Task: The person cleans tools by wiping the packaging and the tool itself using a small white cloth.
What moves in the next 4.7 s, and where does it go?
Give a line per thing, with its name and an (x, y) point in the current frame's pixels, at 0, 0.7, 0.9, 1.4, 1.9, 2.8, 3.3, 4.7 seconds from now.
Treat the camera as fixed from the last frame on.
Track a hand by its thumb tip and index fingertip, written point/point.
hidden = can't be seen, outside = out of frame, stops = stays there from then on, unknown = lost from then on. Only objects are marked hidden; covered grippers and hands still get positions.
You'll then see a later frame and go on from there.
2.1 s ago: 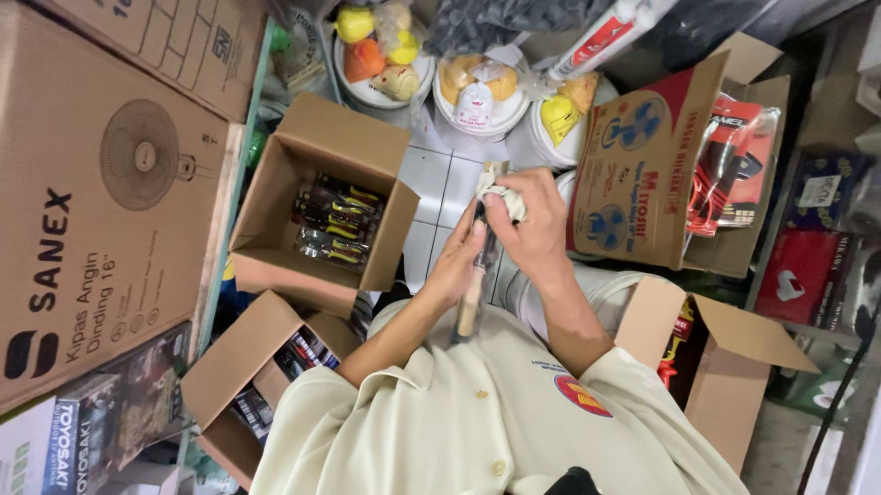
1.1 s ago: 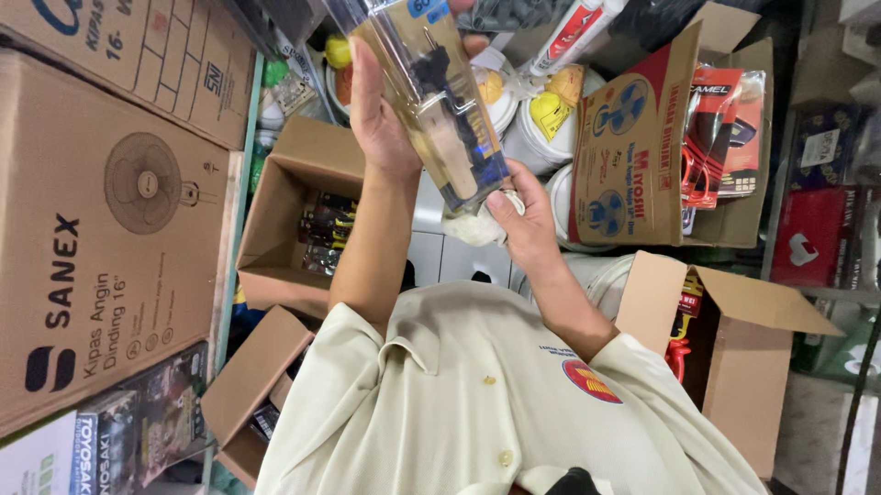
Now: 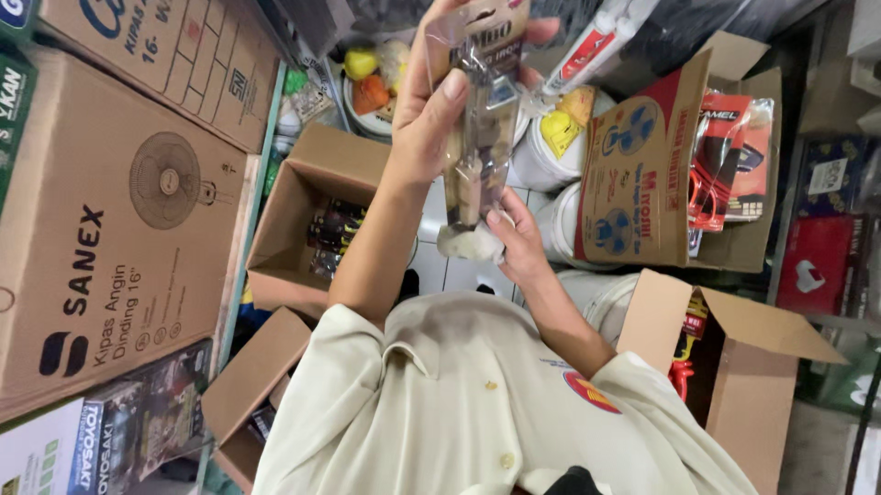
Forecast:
soldering iron in blister pack: (479, 117) (499, 124) (483, 163) (493, 169) (498, 170) (498, 182) stops
small white cloth: (472, 242) (599, 97) (524, 117) (566, 127) (562, 159) (553, 167) (551, 168) (545, 170)
left hand: (459, 92)/(470, 0) (509, 172)/(511, 109) (514, 174)/(506, 105) (499, 179)/(519, 156) (492, 173)/(515, 149) (503, 183)/(521, 156) stops
right hand: (493, 218)/(483, 191) (590, 157)/(622, 115) (496, 148)/(518, 112) (558, 158)/(572, 117) (538, 160)/(552, 131) (516, 179)/(540, 129) (517, 182)/(536, 133) (517, 182)/(532, 140)

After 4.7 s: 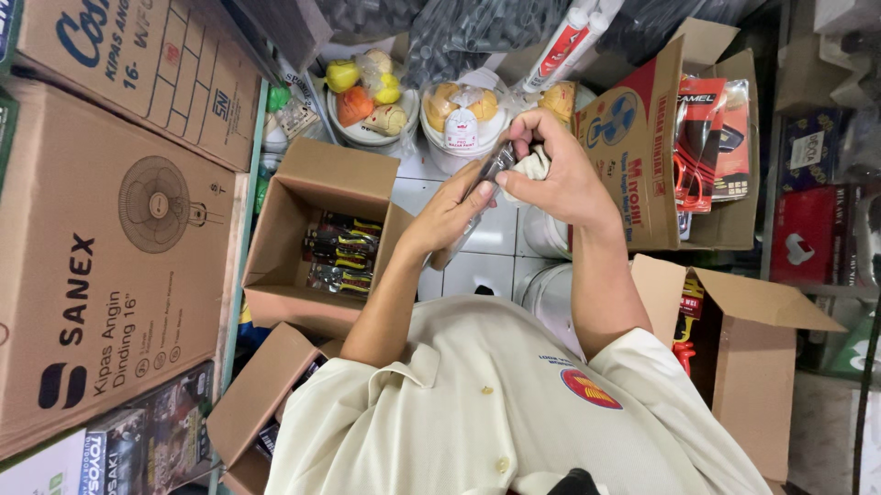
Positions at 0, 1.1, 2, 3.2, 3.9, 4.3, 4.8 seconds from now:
soldering iron in blister pack: (485, 186) (475, 199) (486, 167) (477, 202) (456, 187) (456, 192) (443, 181)
small white cloth: (529, 168) (510, 159) (518, 168) (531, 169) (473, 152) (485, 162) (446, 183)
left hand: (492, 187)/(505, 159) (484, 178)/(492, 155) (498, 191)/(484, 137) (461, 177)/(502, 190) (426, 156)/(471, 147) (420, 150)/(474, 146) (417, 146)/(469, 142)
right hand: (501, 182)/(513, 139) (493, 162)/(509, 132) (505, 162)/(513, 147) (536, 164)/(549, 143) (470, 187)/(474, 152) (480, 176)/(483, 157) (462, 220)/(447, 206)

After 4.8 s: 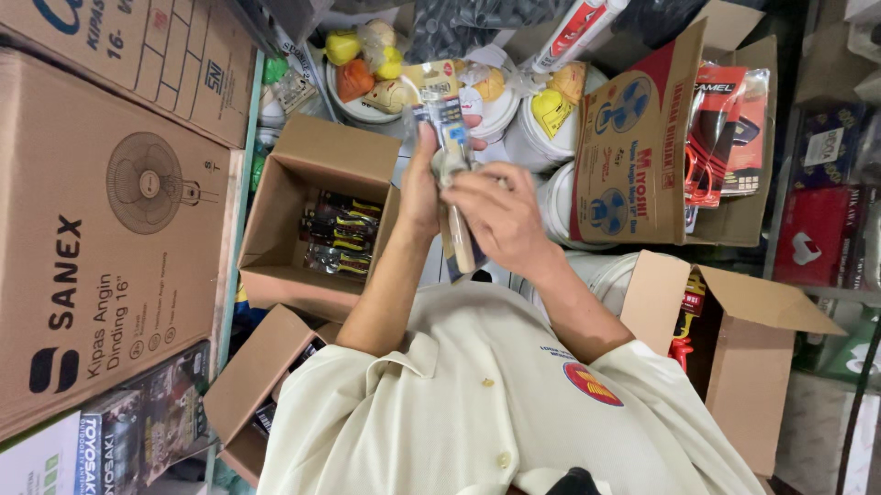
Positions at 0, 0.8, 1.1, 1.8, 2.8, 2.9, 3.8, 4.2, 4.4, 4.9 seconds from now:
soldering iron in blister pack: (446, 165) (440, 161) (453, 168) (443, 160) (381, 108) (368, 109) (505, 187) (515, 182) (520, 164) (544, 102)
small white cloth: (450, 168) (472, 197) (497, 198) (500, 198) (452, 161) (450, 178) (543, 215) (566, 198) (585, 160) outside
left hand: (420, 127)/(474, 124) (417, 131)/(443, 115) (418, 135)/(460, 120) (392, 118)/(445, 99) (340, 103)/(374, 69) (334, 102)/(360, 67) (495, 133)/(530, 103) (516, 104)/(546, 76) (544, 48)/(572, 24) outside
right hand: (466, 207)/(451, 193) (463, 204)/(465, 174) (485, 200)/(486, 186) (491, 209)/(484, 179) (467, 213)/(459, 182) (467, 222)/(449, 198) (512, 239)/(512, 200) (537, 220)/(538, 189) (559, 175)/(555, 144) outside

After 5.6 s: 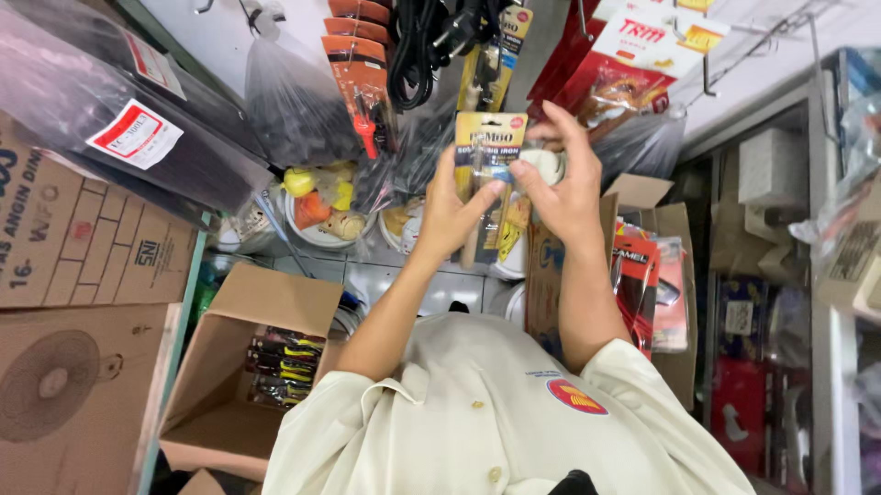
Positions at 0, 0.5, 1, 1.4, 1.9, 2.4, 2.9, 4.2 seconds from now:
soldering iron in blister pack: (486, 186) (499, 134) (511, 92) (494, 102) stops
small white cloth: (541, 165) (537, 138) (515, 152) (501, 161) (405, 264) (303, 352) (269, 443) (263, 406)
yellow-handled pliers in blister pack: (278, 393) (278, 393) (278, 393) (278, 393) (278, 393) (278, 393) (278, 393) (296, 429)
left hand: (499, 186)/(478, 145) (512, 126)/(469, 55) (509, 92)/(484, 63) (504, 174)/(489, 134) (411, 268)/(392, 241) (306, 366)/(297, 332) (275, 444)/(260, 412) (276, 386)/(265, 405)
right hand: (515, 163)/(548, 110) (523, 127)/(539, 75) (521, 89)/(542, 35) (517, 153)/(511, 135) (412, 263)/(398, 249) (308, 371)/(293, 348) (261, 452)/(254, 428) (261, 405)/(256, 396)

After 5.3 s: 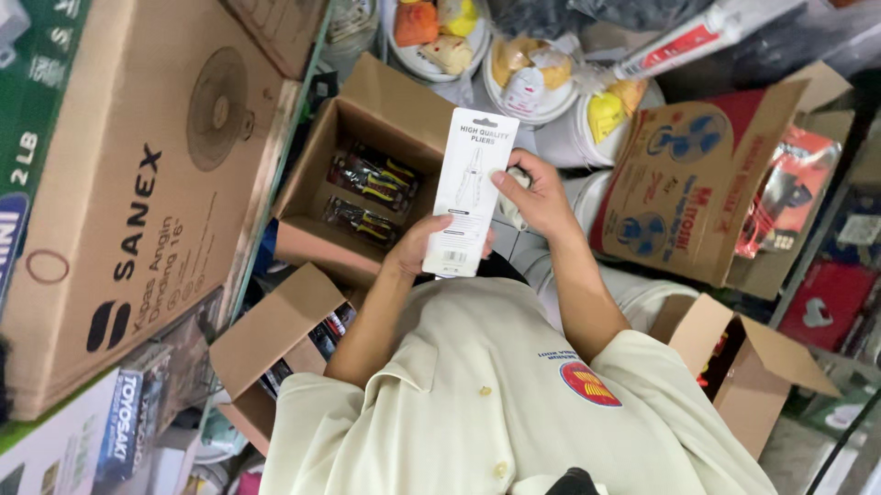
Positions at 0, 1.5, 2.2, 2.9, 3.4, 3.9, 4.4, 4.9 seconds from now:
small white cloth: (512, 197) (685, 217) (653, 177) (664, 190) (723, 181) (682, 146) (663, 157) (732, 169)
yellow-handled pliers in blister pack: (469, 193) (520, 82) (566, 156) (591, 183) (564, 167) (560, 186) (548, 170) (575, 189)
left hand: (450, 215)/(489, 215) (531, 99)/(597, 78) (575, 157)/(612, 160) (604, 203)/(587, 140) (578, 165)/(625, 163) (589, 196)/(606, 196) (578, 202)/(591, 193) (622, 197)/(665, 202)
right hand: (495, 177)/(494, 168) (686, 228)/(694, 191) (651, 195)/(662, 169) (643, 181)/(649, 153) (758, 175)/(773, 154) (669, 160)/(680, 138) (657, 161)/(666, 144) (735, 140)/(729, 127)

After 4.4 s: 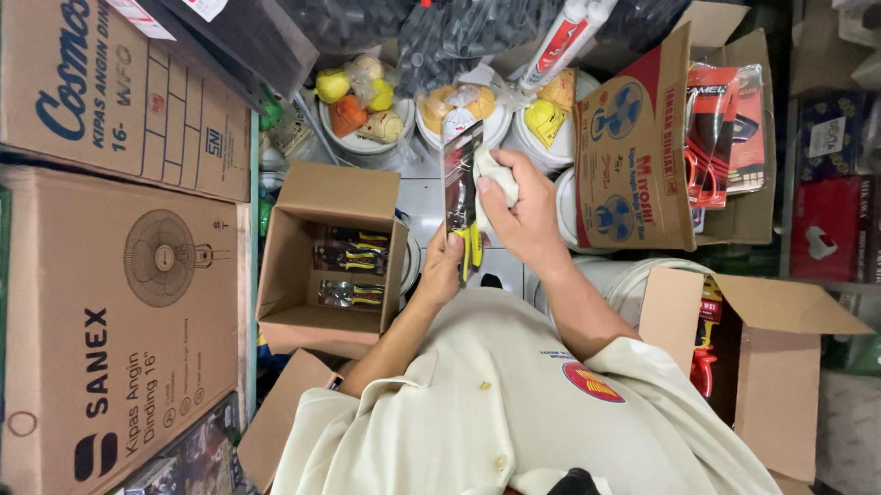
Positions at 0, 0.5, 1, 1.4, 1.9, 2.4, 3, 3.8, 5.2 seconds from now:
small white cloth: (493, 182) (539, 179) (530, 197) (486, 155) (495, 194) (470, 233) (504, 195) (475, 205) (463, 196)
yellow-handled pliers in blister pack: (463, 203) (474, 219) (478, 221) (478, 202) (438, 180) (435, 221) (476, 195) (459, 174) (452, 147)
left hand: (455, 237)/(476, 222) (437, 237)/(504, 222) (439, 227)/(509, 226) (449, 210)/(491, 220) (411, 197)/(457, 185) (440, 192)/(454, 155) (462, 209)/(496, 211) (431, 194)/(489, 186) (427, 155)/(480, 141)
right hand: (487, 187)/(493, 169) (527, 154)/(521, 144) (532, 141)/(524, 157) (482, 186)/(486, 146) (507, 187)/(497, 166) (467, 220)/(462, 201) (473, 212)/(495, 172) (475, 234)/(467, 193) (468, 229)/(450, 198)

